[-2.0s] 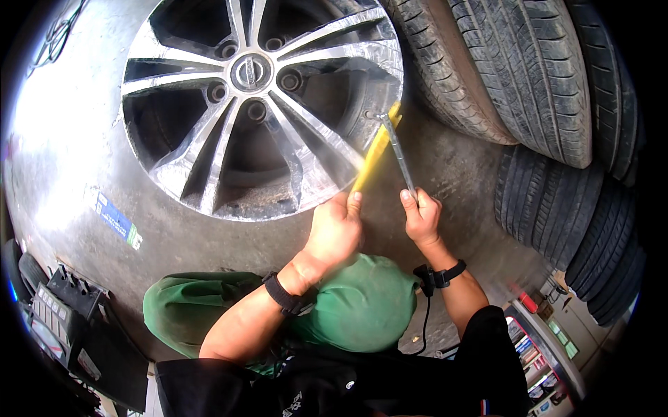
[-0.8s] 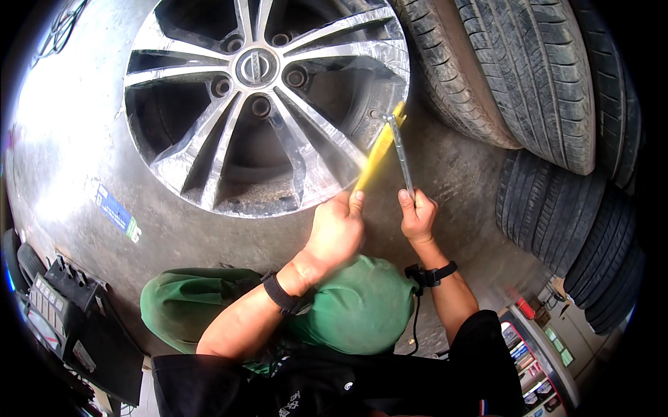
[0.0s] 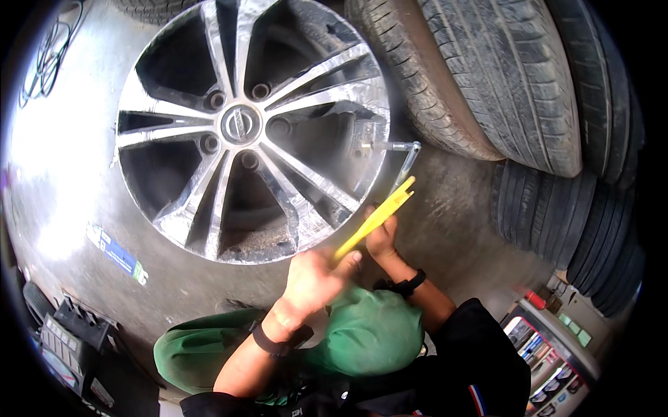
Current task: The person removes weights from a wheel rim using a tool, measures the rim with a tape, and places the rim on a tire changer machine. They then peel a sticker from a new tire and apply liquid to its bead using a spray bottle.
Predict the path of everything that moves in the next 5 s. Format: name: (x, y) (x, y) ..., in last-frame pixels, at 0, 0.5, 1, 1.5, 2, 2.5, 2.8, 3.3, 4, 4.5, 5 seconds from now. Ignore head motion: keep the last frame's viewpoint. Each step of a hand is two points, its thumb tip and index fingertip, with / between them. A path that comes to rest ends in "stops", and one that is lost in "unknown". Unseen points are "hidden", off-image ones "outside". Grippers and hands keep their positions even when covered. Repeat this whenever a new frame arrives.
yellow plastic lever tool: (371, 224) (312, 166) (242, 213) (230, 233) (163, 262) (159, 272) (156, 262) (95, 270) (64, 311) (65, 289) (67, 313)
L-shaped metal socket wrench: (403, 174) (389, 225) (366, 240) (362, 248) (360, 268) (310, 324) (293, 339) (202, 358) (122, 352) (125, 357) (128, 363)
tire valve stem with sensor: (366, 146) (339, 203) (324, 218) (319, 215) (306, 217) (292, 218) (262, 204) (211, 179) (98, 242) (103, 241) (108, 239)
left hand: (354, 256)/(335, 270) (367, 248)/(357, 216) (345, 298)/(324, 268) (342, 314)/(318, 286) (289, 334)/(273, 310) (285, 354)/(261, 315) (243, 336)/(249, 300) (162, 316)/(163, 270) (68, 305)/(91, 279) (88, 292)/(119, 287) (97, 324)/(95, 274)
right hand: (370, 209)/(364, 222) (363, 252)/(374, 268) (350, 276)/(369, 283) (351, 277)/(372, 283) (366, 292)/(376, 281) (328, 339)/(323, 331) (311, 361)/(321, 344) (227, 381)/(255, 367) (147, 350)/(162, 354) (158, 366)/(168, 368) (151, 365)/(172, 371)

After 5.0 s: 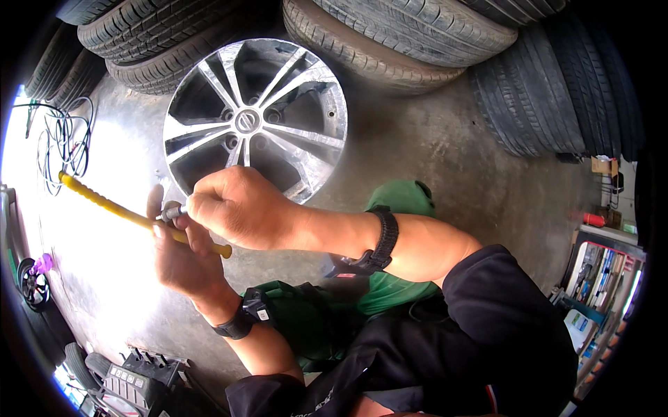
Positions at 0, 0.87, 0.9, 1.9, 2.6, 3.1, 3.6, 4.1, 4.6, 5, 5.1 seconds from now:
yellow plastic lever tool: (136, 217) (135, 219) (137, 218) (144, 204) (138, 204) (135, 201) (133, 205) (129, 214) (147, 201) (132, 222) (127, 231)
L-shaped metal socket wrench: (177, 212) (182, 214) (182, 214) (254, 237) (252, 242) (252, 239) (246, 234) (230, 239) (212, 236) (219, 236) (220, 236)
tire valve stem with sensor: (168, 214) (170, 214) (172, 217) (205, 203) (202, 203) (187, 203) (182, 200) (177, 204) (188, 201) (180, 191) (176, 201)
left hand: (159, 214)/(164, 193) (154, 218)/(172, 203) (156, 218)/(172, 203) (164, 200)/(183, 180) (178, 206)/(183, 182) (176, 202)/(179, 187) (181, 204)/(179, 190) (176, 212)/(177, 193) (174, 197)/(194, 184) (166, 210)/(177, 193) (161, 215)/(168, 198)
right hand: (193, 205)/(208, 232) (193, 205)/(204, 235) (194, 206)/(205, 236) (208, 180)/(204, 203) (216, 169)/(209, 194) (217, 167)/(211, 192) (216, 171)/(213, 195) (198, 181)/(202, 201) (199, 203)/(199, 220) (201, 192)/(209, 206) (202, 186)/(208, 203)

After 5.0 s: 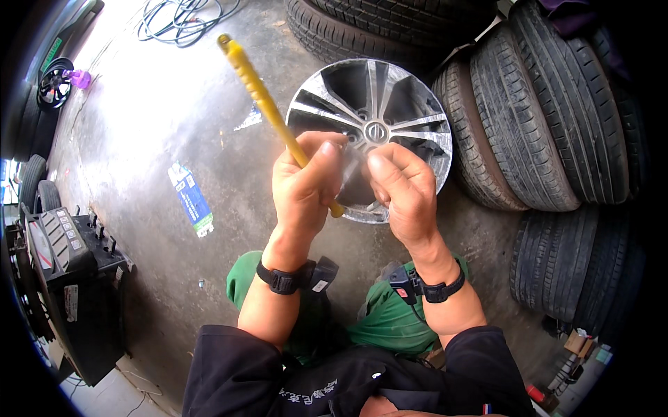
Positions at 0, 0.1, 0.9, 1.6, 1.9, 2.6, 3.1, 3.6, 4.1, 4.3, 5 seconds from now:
yellow plastic lever tool: (279, 124) (269, 127) (277, 121) (281, 116) (283, 116) (298, 117) (294, 118) (319, 117) (283, 122) (272, 119) (298, 233)
L-shaped metal socket wrench: (357, 199) (357, 200) (357, 207) (360, 203) (366, 195) (444, 148) (409, 195) (383, 226) (373, 198) (370, 188) (294, 310)
tire valve stem with sensor: (350, 144) (344, 147) (346, 146) (348, 142) (348, 145) (337, 148) (321, 147) (327, 152) hidden hidden hidden
left hand: (327, 145)/(340, 142) (323, 145)/(332, 139) (341, 153)/(339, 137) (352, 153)/(346, 133) (352, 153)/(344, 132) (332, 147)/(333, 141) (304, 130)/(317, 154) (312, 132)/(318, 141) (285, 136)/(291, 158) (271, 137)/(284, 158) (293, 288)/(307, 292)
right hand: (377, 160)/(367, 173) (380, 157)/(370, 171) (382, 152)/(370, 162) (377, 154)/(368, 154) (382, 154)/(375, 151) (375, 148)/(371, 155) (342, 166)/(338, 190) (327, 209)/(331, 221) (314, 197)/(322, 223) (318, 179)/(317, 208) (378, 153)/(352, 189)

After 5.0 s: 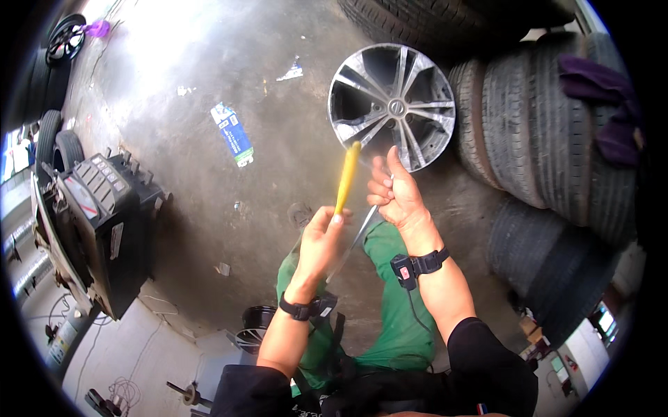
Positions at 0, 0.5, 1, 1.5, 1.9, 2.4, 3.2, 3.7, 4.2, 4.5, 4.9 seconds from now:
yellow plastic lever tool: (347, 182) (80, 353) (36, 82) hidden (29, 122) (54, 183) (54, 196) stops
L-shaped metal socket wrench: (366, 222) (86, 366) (24, 115) hidden (26, 120) (55, 180) (54, 198) stops
left hand: (341, 213)/(346, 215) (192, 372)/(193, 347) unknown
right hand: (397, 146)/(380, 164) (111, 220)/(129, 224) (83, 48)/(80, 50) (43, 83)/(46, 87) (43, 109)/(49, 108) (66, 169)/(69, 169) (64, 175)/(67, 175) unknown

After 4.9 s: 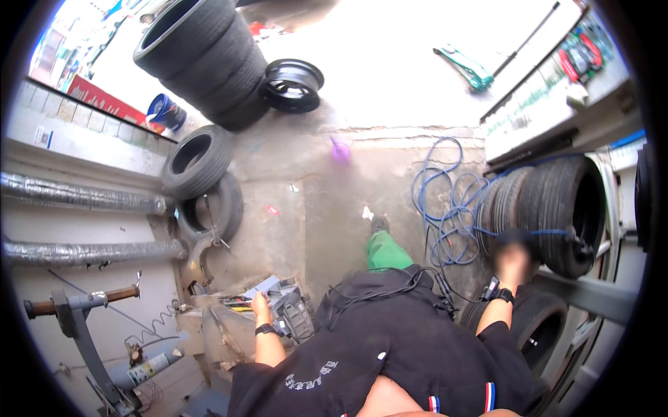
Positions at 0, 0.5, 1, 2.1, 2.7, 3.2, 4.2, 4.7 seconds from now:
glossy black and silver wheel rim: (291, 87) (291, 87) (291, 87) (288, 87) (293, 88) (301, 97) (307, 59) (292, 164)
left hand: (260, 291)/(264, 293) (272, 288)/(283, 290) (243, 196)/(251, 199) (369, 152)/(375, 155) (366, 142)/(372, 143) (365, 132)/(369, 135) (314, 149)/(322, 149) (334, 226)/(329, 209)
right hand: (509, 248)/(510, 245) (483, 129)/(480, 131) (436, 64)/(436, 59) (296, 75)/(296, 77) (298, 73)/(303, 79) (308, 78)/(312, 84) (302, 38)/(298, 40) (273, 113)/(262, 118)

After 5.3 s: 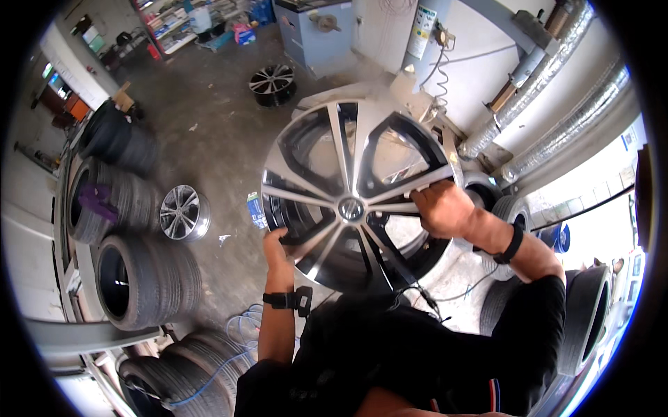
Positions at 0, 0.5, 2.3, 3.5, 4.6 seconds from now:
glossy black and silver wheel rim: (357, 200) (357, 125) (366, 112) (372, 116) (369, 112)
left hand: (282, 229)/(285, 223) (295, 127)/(294, 127) (175, 219)/(174, 222) (189, 205)/(187, 208) (177, 223)/(178, 228)
right hand: (426, 210)/(424, 202) (404, 139)/(405, 126) (367, 147)/(385, 134) (366, 150)/(392, 140) (380, 167)/(386, 175)

